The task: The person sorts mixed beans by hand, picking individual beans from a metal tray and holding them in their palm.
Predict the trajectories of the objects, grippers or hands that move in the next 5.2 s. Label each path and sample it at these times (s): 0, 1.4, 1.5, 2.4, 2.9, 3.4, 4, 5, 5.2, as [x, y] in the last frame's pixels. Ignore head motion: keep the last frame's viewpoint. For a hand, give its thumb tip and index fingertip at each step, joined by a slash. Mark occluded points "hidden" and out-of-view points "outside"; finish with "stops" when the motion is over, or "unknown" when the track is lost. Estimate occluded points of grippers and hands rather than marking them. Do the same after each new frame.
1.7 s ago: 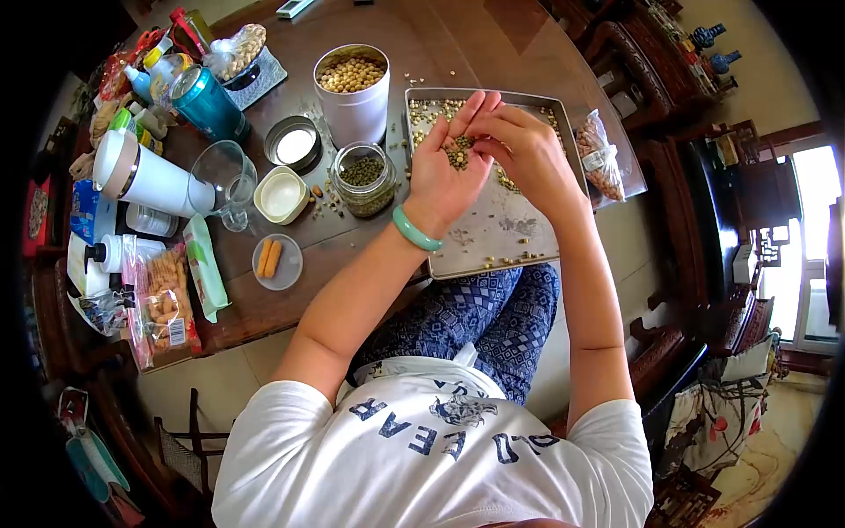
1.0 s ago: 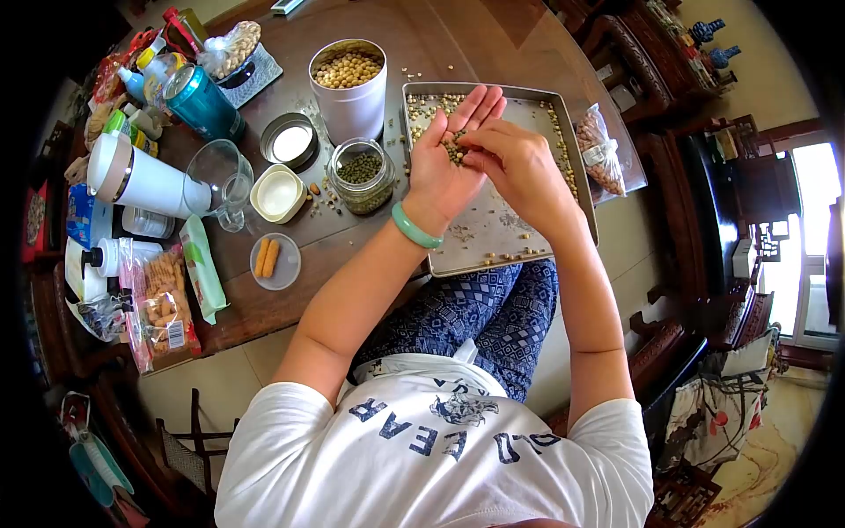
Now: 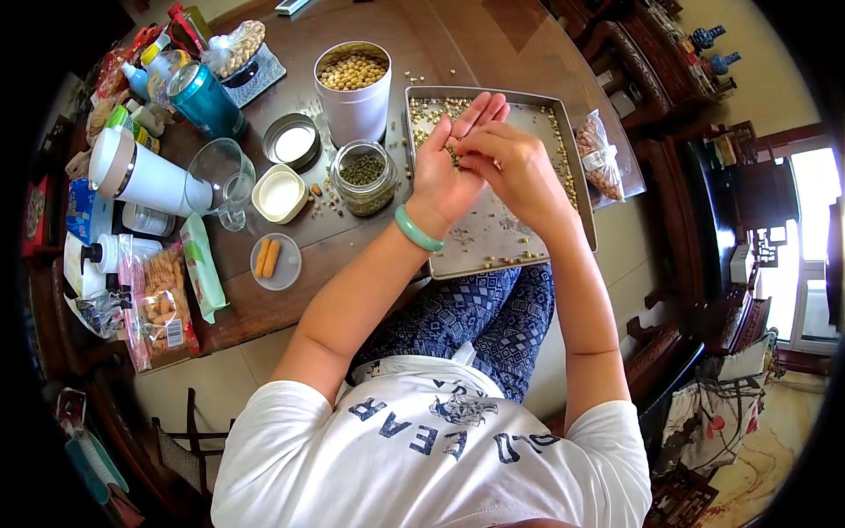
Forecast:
handful of mostly green beans: hidden [462, 156] [461, 156] [471, 163] [392, 153] [294, 149] hidden hidden hidden
right hand: [471, 158]/[468, 147] [477, 154]/[473, 140] [477, 159]/[473, 145] [368, 55]/[367, 39] [511, 157]/[511, 143] [463, 213]/[458, 201] [454, 221]/[450, 210] [461, 226]/[455, 216] [472, 225]/[468, 215]

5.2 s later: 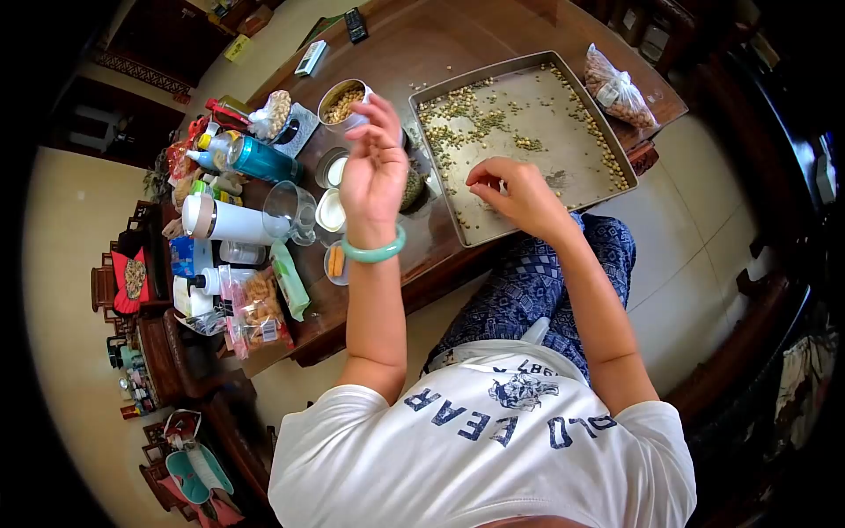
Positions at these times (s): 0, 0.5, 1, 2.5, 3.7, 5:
left hand: [361, 120]/[368, 97] [433, 115]/[454, 89] [352, 131]/[356, 131] [283, 154]/[339, 118] [294, 159]/[343, 129] [476, 123]/[493, 113]
right hand: [479, 191]/[476, 183] [529, 179]/[530, 170] [522, 183]/[523, 176] [524, 188]/[523, 180] [501, 168]/[523, 105] [460, 135]/[482, 133]

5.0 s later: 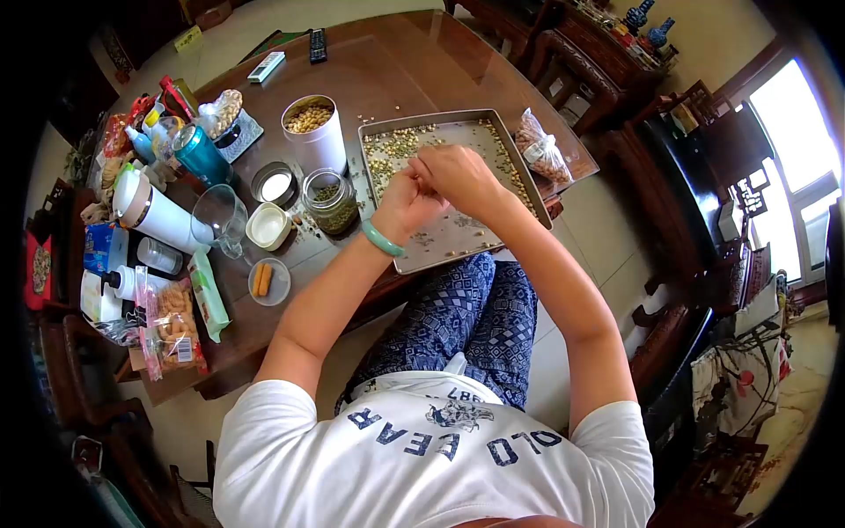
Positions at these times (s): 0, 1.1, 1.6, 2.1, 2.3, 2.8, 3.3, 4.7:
left hand: [422, 162]/[441, 155] [393, 150]/[425, 134] [396, 153]/[426, 135] [386, 156]/[405, 143] [388, 155]/[401, 143] [390, 155]/[411, 139] [382, 150]/[411, 130] [386, 149]/[420, 129]
right hand: [414, 169]/[431, 170] [426, 173]/[422, 162] [424, 166]/[423, 161] [338, 107]/[338, 97] [309, 118]/[312, 92] [306, 143]/[306, 90] [399, 113]/[398, 100] [408, 179]/[403, 170]

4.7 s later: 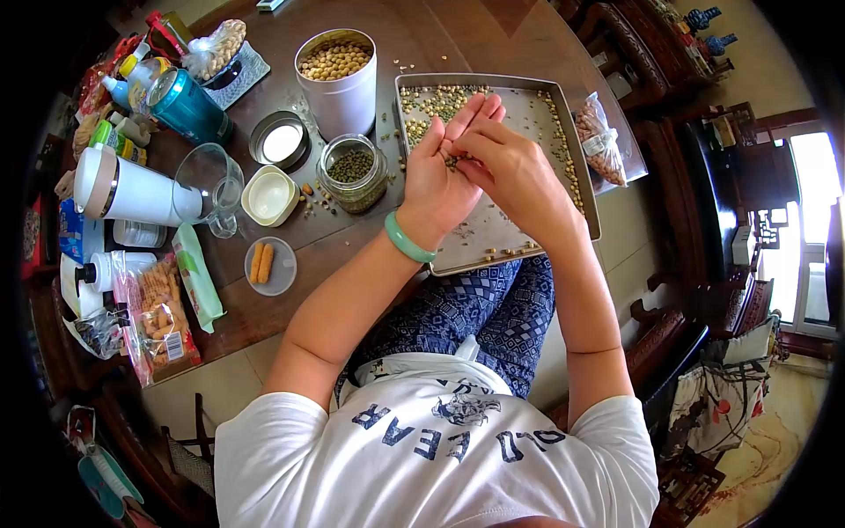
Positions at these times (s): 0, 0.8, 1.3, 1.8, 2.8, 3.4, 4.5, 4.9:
handful of mixed green and yellow beans: [452, 160] [457, 154] [457, 155] [459, 155] [455, 150] [455, 155] [346, 144] [298, 144]
left hand: [437, 115]/[484, 98] [435, 116]/[477, 95] [433, 117]/[475, 97] [437, 120]/[480, 100] [430, 110]/[476, 90] [435, 111]/[485, 93] [442, 124]/[458, 142] [266, 98]/[292, 96]
right hand: [466, 165]/[461, 152] [498, 118]/[486, 111] [495, 118]/[482, 111] [473, 124]/[468, 120] [473, 84]/[473, 73] [471, 166]/[473, 150] [545, 175]/[549, 160] [521, 206]/[524, 195]

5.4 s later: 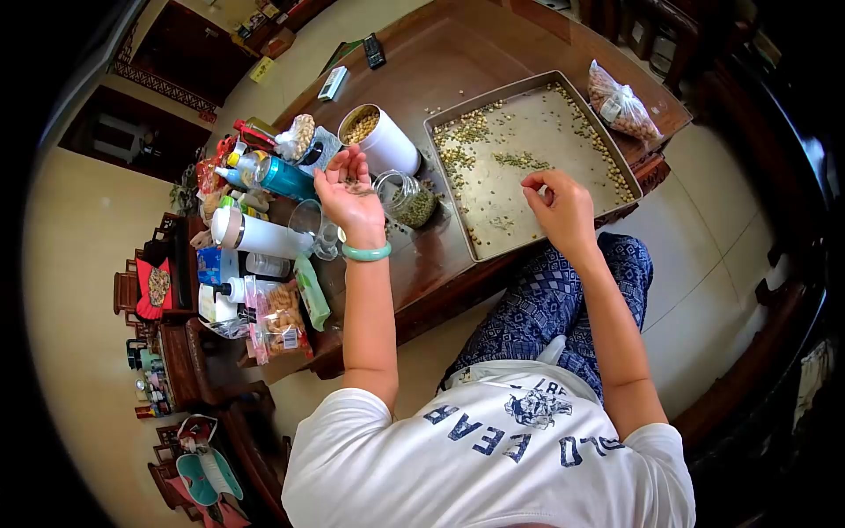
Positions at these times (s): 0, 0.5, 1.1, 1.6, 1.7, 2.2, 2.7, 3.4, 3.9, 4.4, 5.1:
orange snack stick: [350, 275] [350, 275] [350, 275] [350, 275] [350, 275] [350, 275] [350, 275] [350, 275] [350, 275] [351, 273] [384, 358]
left hand: [313, 170]/[341, 153] [312, 170]/[348, 147] [314, 171]/[358, 144] [322, 169]/[374, 141] [324, 170]/[374, 141] [335, 177]/[376, 144] [334, 177]/[385, 142] [346, 198]/[370, 146] [352, 294]/[343, 288] [351, 289]/[344, 289] [386, 349]/[361, 333]

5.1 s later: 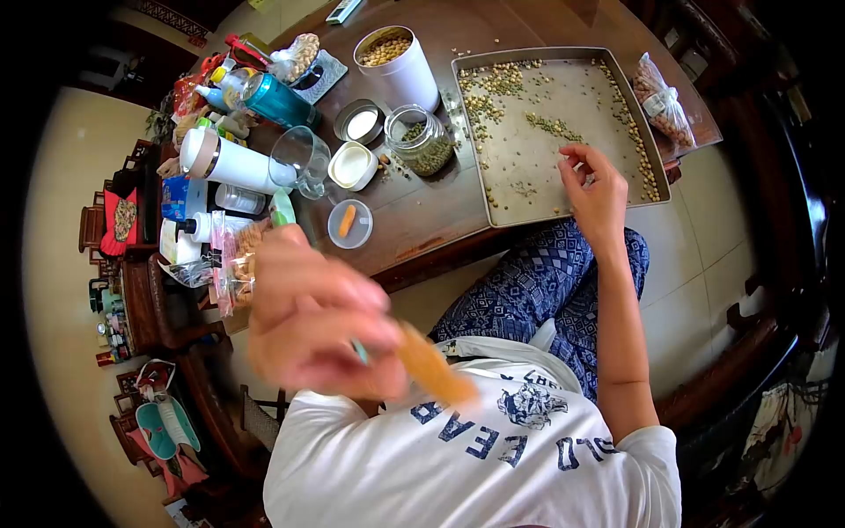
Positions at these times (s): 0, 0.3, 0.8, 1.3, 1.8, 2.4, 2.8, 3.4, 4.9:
left hand: [423, 345]/[393, 324] [527, 527]/outside [476, 204]/[471, 176] [485, 172]/[488, 154] [511, 163]/[523, 153] [501, 103]/[532, 103] [491, 97]/[523, 97] [491, 98]/[523, 97] [478, 98]/[518, 97]
right hand: [567, 166]/[567, 153] [569, 166]/[570, 155] [567, 151]/[566, 139] [515, 117]/[507, 108] [511, 109]/[509, 108] [542, 87]/[543, 76] [512, 81]/[517, 66] [525, 83]/[526, 79] [527, 91]/[527, 78]

